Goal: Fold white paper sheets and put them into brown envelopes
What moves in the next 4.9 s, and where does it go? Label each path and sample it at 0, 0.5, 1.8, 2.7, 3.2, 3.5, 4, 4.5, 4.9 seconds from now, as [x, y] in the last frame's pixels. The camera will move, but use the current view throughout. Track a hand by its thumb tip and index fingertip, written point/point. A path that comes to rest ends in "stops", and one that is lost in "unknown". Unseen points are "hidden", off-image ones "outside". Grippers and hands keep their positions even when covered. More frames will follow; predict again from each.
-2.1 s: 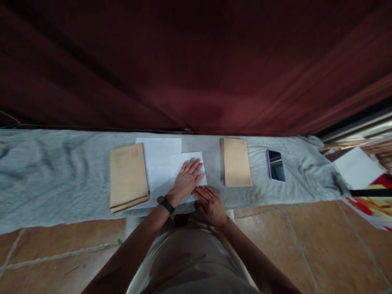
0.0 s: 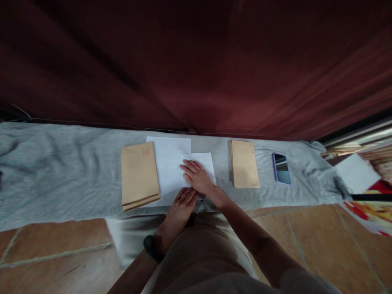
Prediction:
left hand: [191, 202]/[199, 196] [189, 203]/[197, 197] [210, 182]/[213, 171] [193, 199]/[199, 191] [186, 200]/[193, 196] [203, 190]/[205, 181] [201, 169]/[202, 158] [197, 203]/[201, 190] [184, 200]/[194, 195]
right hand: [184, 175]/[180, 167] [203, 164]/[202, 154] [211, 200]/[202, 190] [211, 198]/[204, 191] [213, 200]/[206, 195] stops

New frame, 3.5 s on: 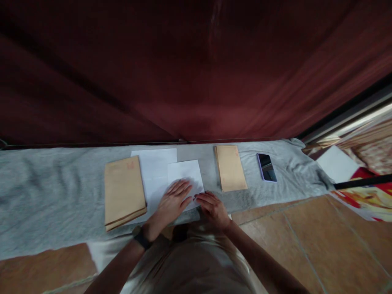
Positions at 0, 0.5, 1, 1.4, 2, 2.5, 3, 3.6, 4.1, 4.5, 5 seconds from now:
folded white paper sheet: [186, 185] [186, 185] [186, 185] [184, 186] [189, 186] [189, 186] [187, 187] [192, 175] [190, 180] stops
left hand: [191, 199]/[193, 189] [188, 178]/[189, 167] [186, 214]/[189, 199] [173, 212]/[183, 205] [170, 210]/[185, 202] [190, 205]/[194, 191] [180, 181]/[177, 169] [172, 193]/[174, 188] [182, 193]/[180, 191] stops
right hand: [202, 208]/[194, 203] [201, 209]/[195, 203] [201, 208]/[195, 203] [202, 208]/[194, 205] [204, 210]/[196, 204] [203, 212]/[194, 203] [202, 212]/[194, 201] [216, 168]/[208, 162] [185, 185]/[181, 175] [183, 181]/[181, 171] [195, 162]/[195, 153]

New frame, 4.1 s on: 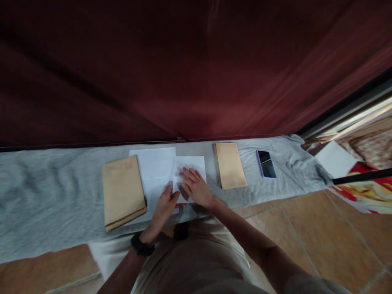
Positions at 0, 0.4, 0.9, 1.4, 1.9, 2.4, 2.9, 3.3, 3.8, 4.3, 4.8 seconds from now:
folded white paper sheet: [190, 179] [190, 179] [190, 178] [189, 179] [191, 178] [191, 178] [191, 178] [188, 161] [193, 188] stops
left hand: [181, 191]/[179, 189] [180, 193]/[177, 187] [180, 193]/[177, 188] [177, 190]/[175, 187] [190, 193]/[183, 177] [185, 192]/[177, 177] [184, 192]/[177, 177] [167, 188]/[157, 173] [181, 196]/[182, 182] [195, 188]/[197, 177] [183, 213]/[190, 207]
right hand: [184, 184]/[181, 173] [182, 180]/[180, 170] [194, 160]/[194, 151] [191, 194]/[190, 181] [192, 194]/[190, 182] [198, 165]/[197, 157] [198, 158]/[196, 157] [207, 164]/[201, 163] [207, 212]/[201, 210] [208, 213]/[199, 207] [210, 212]/[201, 205]

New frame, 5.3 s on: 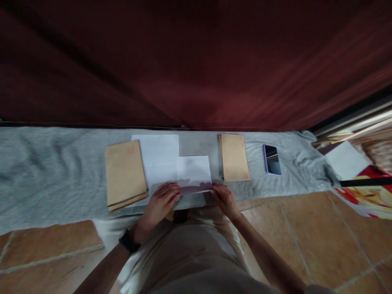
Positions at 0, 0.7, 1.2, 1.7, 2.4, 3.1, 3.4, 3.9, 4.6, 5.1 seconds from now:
left hand: [179, 196]/[181, 194] [176, 183]/[177, 185] [176, 175]/[175, 178] [177, 170]/[175, 173] [177, 166]/[174, 167] [177, 163]/[174, 166] [177, 163]/[174, 166] [178, 163]/[174, 164] [177, 164]/[175, 165] [190, 179]/[186, 165]
right hand: [212, 192]/[209, 190] [209, 178]/[209, 180] [207, 172]/[208, 171] [206, 167]/[208, 166] [206, 162]/[209, 162] [206, 161]/[210, 160] [198, 170]/[199, 163] [193, 175]/[193, 166] [190, 171]/[195, 160] [193, 171]/[195, 160]

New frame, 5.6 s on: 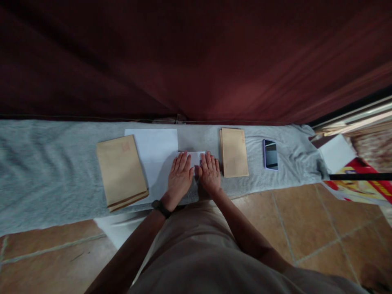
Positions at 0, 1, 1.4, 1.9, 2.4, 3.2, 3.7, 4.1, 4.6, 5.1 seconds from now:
left hand: [192, 169]/[190, 157] [188, 168]/[184, 154] [185, 171]/[178, 156] [191, 178]/[190, 163] [189, 182]/[192, 167] [188, 185]/[185, 169] [190, 171]/[187, 156] [190, 177]/[191, 164] [182, 163]/[183, 163] [180, 162]/[181, 154]
right hand: [198, 167]/[202, 155] [195, 168]/[197, 156] [198, 167]/[202, 155] [198, 168]/[202, 155] [188, 182]/[189, 167] [196, 178]/[196, 164] [194, 176]/[194, 163] [201, 174]/[195, 164] [208, 158]/[205, 157] [194, 166]/[191, 156]

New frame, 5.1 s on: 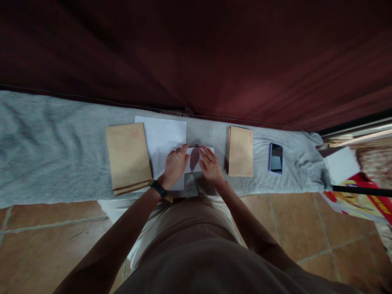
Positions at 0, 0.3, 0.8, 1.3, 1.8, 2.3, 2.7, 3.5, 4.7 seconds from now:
left hand: [187, 155]/[188, 147] [186, 155]/[188, 149] [185, 153]/[187, 144] [204, 165]/[200, 151] [195, 165]/[189, 150] [192, 166]/[188, 151] [197, 176]/[194, 160] [192, 189]/[189, 175] [195, 182]/[194, 168]
right hand: [200, 161]/[198, 151] [196, 164]/[196, 153] [201, 161]/[202, 151] [201, 162]/[202, 150] [203, 160]/[206, 149] [200, 164]/[202, 153] [202, 165]/[206, 153] [185, 170]/[181, 160] [205, 165]/[211, 153]

